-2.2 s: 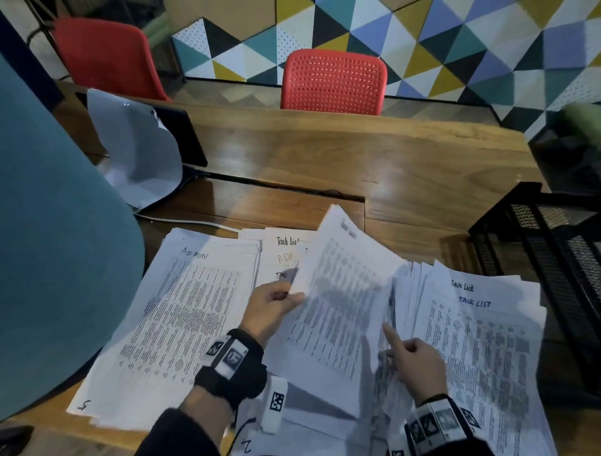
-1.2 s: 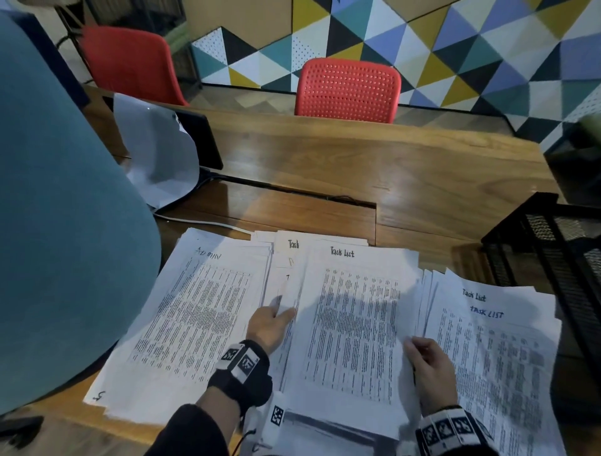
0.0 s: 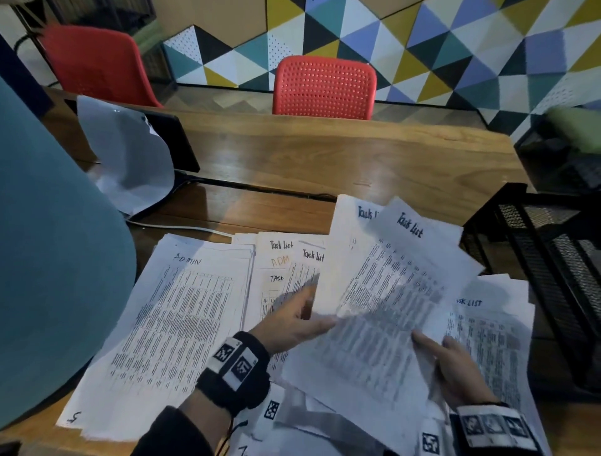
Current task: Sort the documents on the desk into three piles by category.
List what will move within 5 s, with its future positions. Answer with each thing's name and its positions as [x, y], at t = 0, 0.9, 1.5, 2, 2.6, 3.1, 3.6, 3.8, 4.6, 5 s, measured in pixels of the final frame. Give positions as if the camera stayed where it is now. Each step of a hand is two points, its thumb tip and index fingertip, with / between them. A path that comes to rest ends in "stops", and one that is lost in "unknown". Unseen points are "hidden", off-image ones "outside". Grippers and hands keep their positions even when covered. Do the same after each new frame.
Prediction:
bunch of Task list sheets: [385, 315] [475, 329] hidden hidden hidden hidden hidden hidden hidden hidden
sheet with bold Task list heading: [305, 275] [352, 280] [425, 335] [447, 341] [447, 341] [447, 341] hidden hidden hidden hidden
TASKLIST sheets marked 2: [275, 293] [275, 293] [275, 293] [322, 357] [345, 346] [339, 352] [437, 340] [442, 348] stops
sheets with orange ADMIN heading: hidden hidden [295, 262] [295, 262] [295, 262] [295, 262] [295, 262] [306, 331] [340, 329] [355, 341]
left hand: [337, 320]/[331, 294] [312, 254]/[309, 254] [305, 337]/[279, 307] [277, 325]/[269, 322] [286, 324]/[282, 321] [294, 316]/[295, 326] [294, 331]/[276, 300] [278, 329]/[257, 302] [276, 314]/[264, 303] [278, 320]/[269, 313]
right hand: [410, 336]/[417, 341] [385, 301]/[384, 311] [427, 330]/[447, 313] [361, 335]/[372, 348] [400, 333]/[392, 323] [375, 348]/[380, 335] [463, 320]/[490, 298] [338, 328]/[359, 314] [395, 340]/[390, 326] [399, 349]/[390, 349]

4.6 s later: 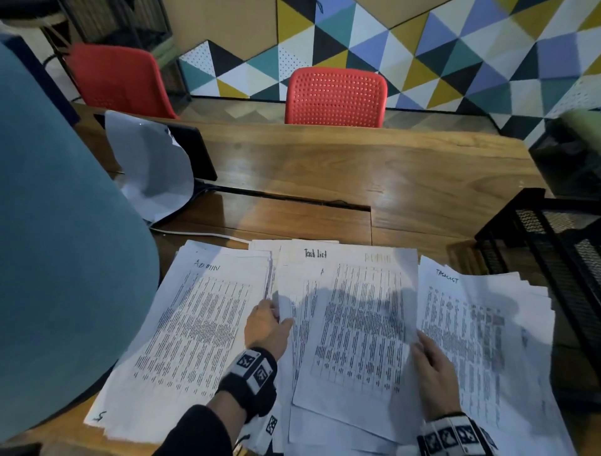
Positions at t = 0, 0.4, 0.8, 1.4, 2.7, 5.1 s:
sheets with orange ADMIN heading: [359, 334] [374, 346] [350, 351] [352, 362] [358, 369] [194, 344]
left hand: [293, 319]/[281, 308] [295, 325]/[286, 318] [290, 327]/[275, 312] [290, 313]/[282, 325] [301, 341]/[320, 331] unknown
right hand: [413, 346]/[408, 332] [418, 355]/[408, 356] [398, 364]/[396, 342] [392, 351]/[388, 342] [417, 341]/[401, 342] unknown

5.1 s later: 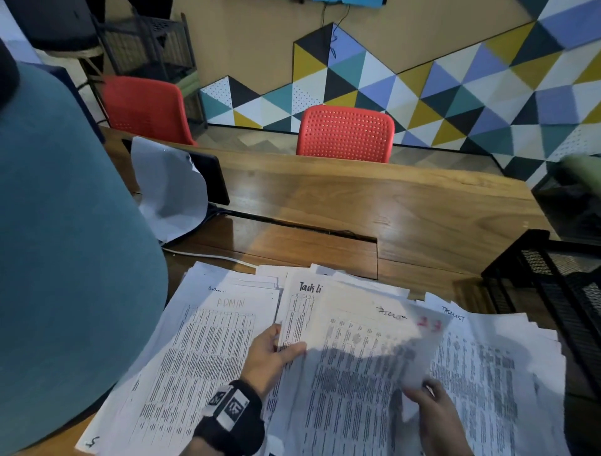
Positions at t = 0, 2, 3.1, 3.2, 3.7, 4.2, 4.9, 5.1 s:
Tasklist sheets with red 23: hidden [361, 390] [355, 386] [364, 389] [379, 400] [372, 393] [487, 412] [484, 406]

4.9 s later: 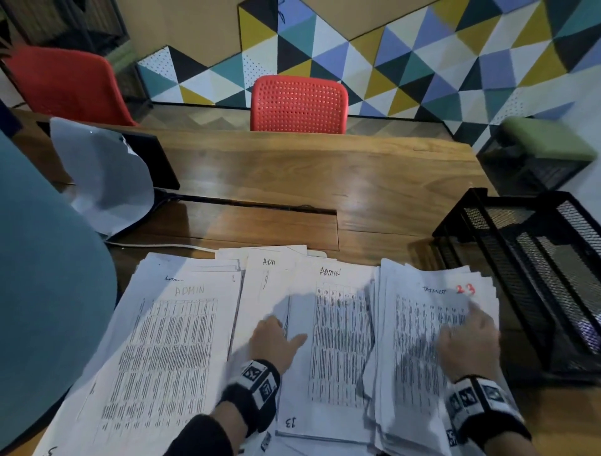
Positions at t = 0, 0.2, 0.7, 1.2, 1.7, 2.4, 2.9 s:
Admin sheets marked 13: [333, 348] [337, 349] [299, 351] [331, 352] [331, 359] [331, 375] [333, 359]
left hand: [304, 332]/[283, 328] [307, 332]/[302, 336] [263, 347]/[249, 324] [264, 335]/[241, 323] [251, 324]/[242, 321] [259, 304]/[264, 313] [267, 324]/[243, 311]
right hand: [448, 332]/[470, 311] [373, 333]/[385, 311] [325, 340]/[346, 327] [367, 351]/[362, 340] [355, 355]/[361, 350] [382, 335]/[370, 318] [366, 351]/[364, 341]

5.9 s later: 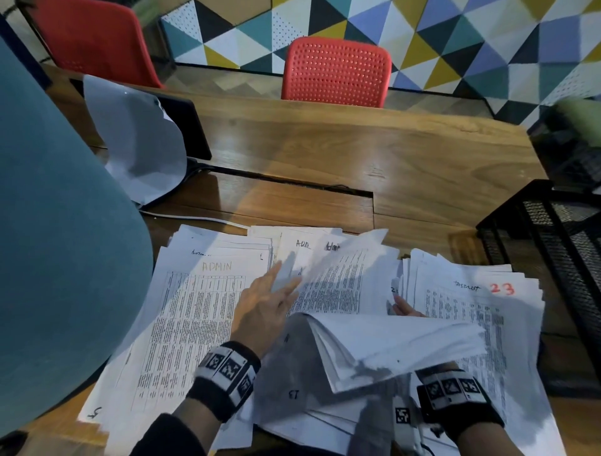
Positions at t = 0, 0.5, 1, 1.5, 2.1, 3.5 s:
Admin sheets marked 13: [352, 357] [362, 359] [358, 341] [358, 346] [261, 287] [203, 322]
printed Task list sheet: hidden hidden hidden hidden [347, 334] [344, 322]
left hand: [296, 294]/[299, 279] [300, 271]/[316, 281] [313, 280]/[311, 292] [298, 271]/[309, 292] [210, 270]/[209, 245] [289, 289]/[292, 286]

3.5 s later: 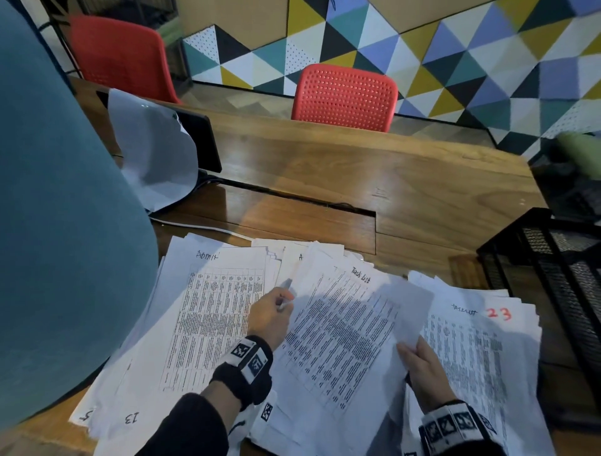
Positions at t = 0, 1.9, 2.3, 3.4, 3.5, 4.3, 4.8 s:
printed Task list sheet: [343, 338] [349, 363] [339, 344] [465, 350] stops
Admin sheets marked 25: hidden [359, 289] [392, 293] [349, 341] [345, 339] [356, 346] [357, 359]
left hand: [289, 302]/[292, 299] [319, 306]/[314, 304] [303, 296]/[304, 299] [314, 308]/[298, 297] [305, 294]/[298, 291] [304, 287]/[297, 294] [340, 335]/[327, 338]
right hand: [398, 345]/[389, 337] [407, 366]/[401, 359] [395, 347]/[392, 339] [386, 327]/[395, 317] [385, 327]/[390, 321] [390, 348]/[397, 331] [381, 362]/[384, 354]

